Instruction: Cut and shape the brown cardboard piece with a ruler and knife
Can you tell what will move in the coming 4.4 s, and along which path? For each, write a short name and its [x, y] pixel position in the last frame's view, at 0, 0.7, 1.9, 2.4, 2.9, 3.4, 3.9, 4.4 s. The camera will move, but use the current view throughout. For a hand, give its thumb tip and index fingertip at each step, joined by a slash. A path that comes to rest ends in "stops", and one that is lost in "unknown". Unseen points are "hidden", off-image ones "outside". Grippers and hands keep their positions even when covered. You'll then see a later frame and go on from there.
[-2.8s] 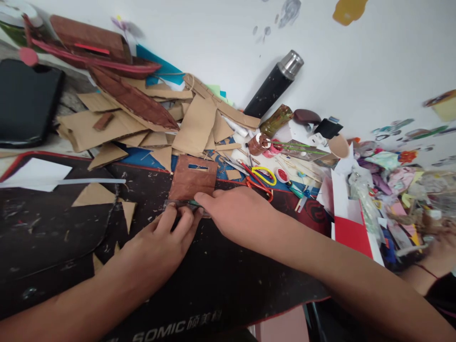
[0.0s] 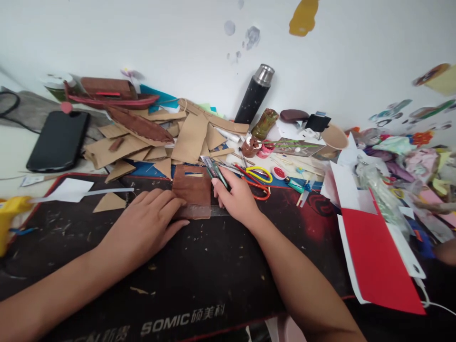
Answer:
brown painted cardboard piece with slot: [192, 190] [192, 196] [192, 202] [202, 207] [197, 212] [179, 207] [184, 195] [185, 191]
clear plastic ruler: [200, 212] [206, 224] [204, 244] stops
green and black utility knife: [217, 174] [216, 174] [214, 177] [211, 166] [222, 165] [220, 168] [211, 178] [209, 194]
left hand: [186, 218]/[182, 210] [195, 230]/[184, 223] [175, 222]/[186, 213] [192, 224]/[209, 206] [188, 225]/[211, 190] [173, 228]/[177, 186] [184, 227]/[191, 203] [184, 217]/[192, 204]
right hand: [213, 180]/[208, 175] [213, 182]/[211, 186] [209, 183]/[205, 182] [206, 171]/[202, 168] [217, 169]/[214, 169] [214, 173]/[211, 172] [208, 184]/[204, 180] [206, 202]/[197, 188]

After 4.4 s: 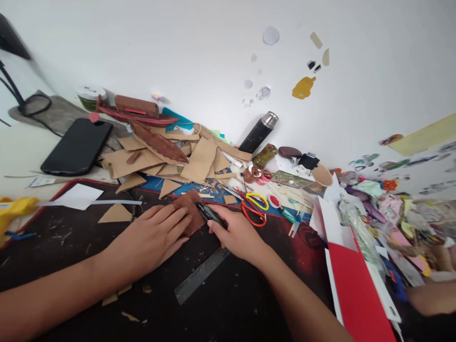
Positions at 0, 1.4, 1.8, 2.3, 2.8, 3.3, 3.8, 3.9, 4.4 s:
brown painted cardboard piece with slot: [188, 209] [187, 208] [189, 209] [190, 209] [190, 210] [191, 211] [190, 211] [190, 211] [176, 217]
green and black utility knife: [211, 215] [206, 213] [206, 213] [203, 211] [198, 208] [198, 208] [212, 217] [214, 213] [225, 217]
left hand: [184, 236]/[192, 223] [185, 236]/[193, 222] [184, 236]/[193, 221] [185, 236]/[192, 222] [181, 236]/[193, 223] [181, 233]/[193, 223] [187, 241]/[196, 219] [189, 246]/[195, 219] [196, 278]/[189, 259]
right hand: [208, 222]/[200, 208] [206, 219]/[200, 206] [206, 220]/[200, 207] [207, 220]/[203, 208] [207, 218]/[203, 208] [210, 218]/[204, 211] [217, 224]/[214, 219] [216, 220]/[211, 210] [221, 225]/[216, 213]

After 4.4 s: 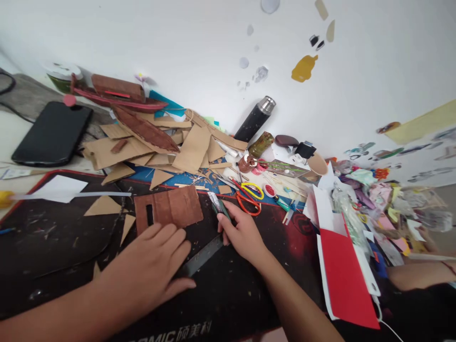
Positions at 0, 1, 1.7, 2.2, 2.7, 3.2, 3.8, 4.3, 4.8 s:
brown painted cardboard piece with slot: [169, 208] [169, 208] [169, 208] [176, 223] [172, 217] [172, 214] [170, 214] stops
clear plastic ruler: [202, 256] [199, 252] [199, 259] [199, 222] [194, 219] [195, 214] [191, 216] stops
green and black utility knife: [220, 208] [238, 216] [225, 196] [234, 196] [229, 193] [230, 193] [225, 194] stops
left hand: [192, 267]/[184, 249] [164, 235]/[171, 236] [174, 221]/[177, 226] [169, 212]/[164, 208] [179, 245]/[195, 232] [180, 250]/[208, 225] [183, 254]/[203, 230] stops
right hand: [216, 215]/[211, 203] [236, 210]/[230, 205] [221, 190]/[218, 188] [231, 190]/[227, 188] [226, 195]/[220, 191] [226, 195]/[220, 191] [222, 198]/[218, 200] stops

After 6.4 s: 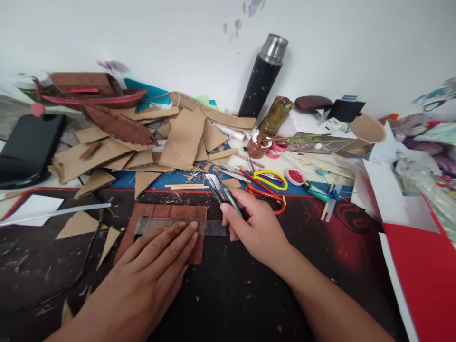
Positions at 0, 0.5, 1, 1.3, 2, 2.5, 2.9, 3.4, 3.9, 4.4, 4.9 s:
green and black utility knife: [224, 195] [224, 194] [227, 191] [227, 191] [220, 210] [210, 219] [209, 219] [206, 221] [198, 221] [200, 220] [204, 220]
left hand: [185, 279]/[204, 243] [186, 270]/[202, 241] [179, 257]/[202, 235] [181, 255]/[203, 232] [182, 255]/[202, 233] [185, 257]/[202, 233] [187, 261]/[201, 235] [186, 264]/[200, 239] [187, 268]/[202, 240] stops
right hand: [221, 205]/[216, 205] [221, 202]/[216, 203] [221, 200]/[216, 196] [220, 199]/[219, 198] [217, 223]/[218, 227] [219, 231]/[214, 218] [218, 231]/[214, 218] [225, 227]/[214, 219] [221, 223]/[215, 225] [227, 221]/[215, 218] [235, 223]/[214, 216]

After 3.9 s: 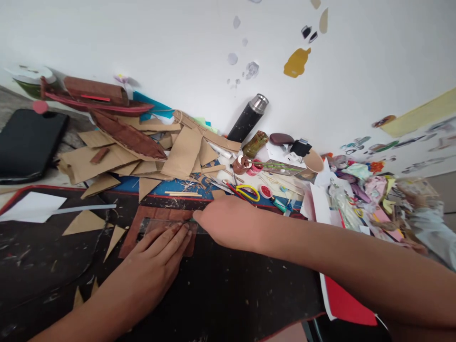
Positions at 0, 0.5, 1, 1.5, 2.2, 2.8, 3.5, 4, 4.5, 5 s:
green and black utility knife: [192, 222] [193, 222] [196, 222] [196, 221] [204, 217] [203, 222] [203, 222] [198, 220] stops
right hand: [212, 223]/[205, 225] [216, 222]/[205, 221] [221, 224]/[203, 218] [218, 225]/[204, 221] [219, 222]/[208, 215] [215, 225]/[205, 219] [217, 226]/[208, 221] [218, 224]/[205, 222] stops

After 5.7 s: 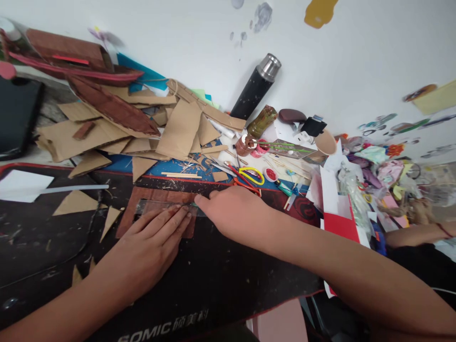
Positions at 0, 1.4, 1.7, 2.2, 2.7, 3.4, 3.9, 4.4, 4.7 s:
green and black utility knife: [193, 204] [202, 204] [204, 204] [202, 204] [199, 204] [197, 204] [195, 204] stops
right hand: [214, 207]/[201, 202] [217, 206]/[209, 204] [220, 206]/[212, 204] [218, 207]/[211, 206] [218, 207]/[209, 206] [220, 206]/[205, 200] [218, 206]/[202, 201] stops

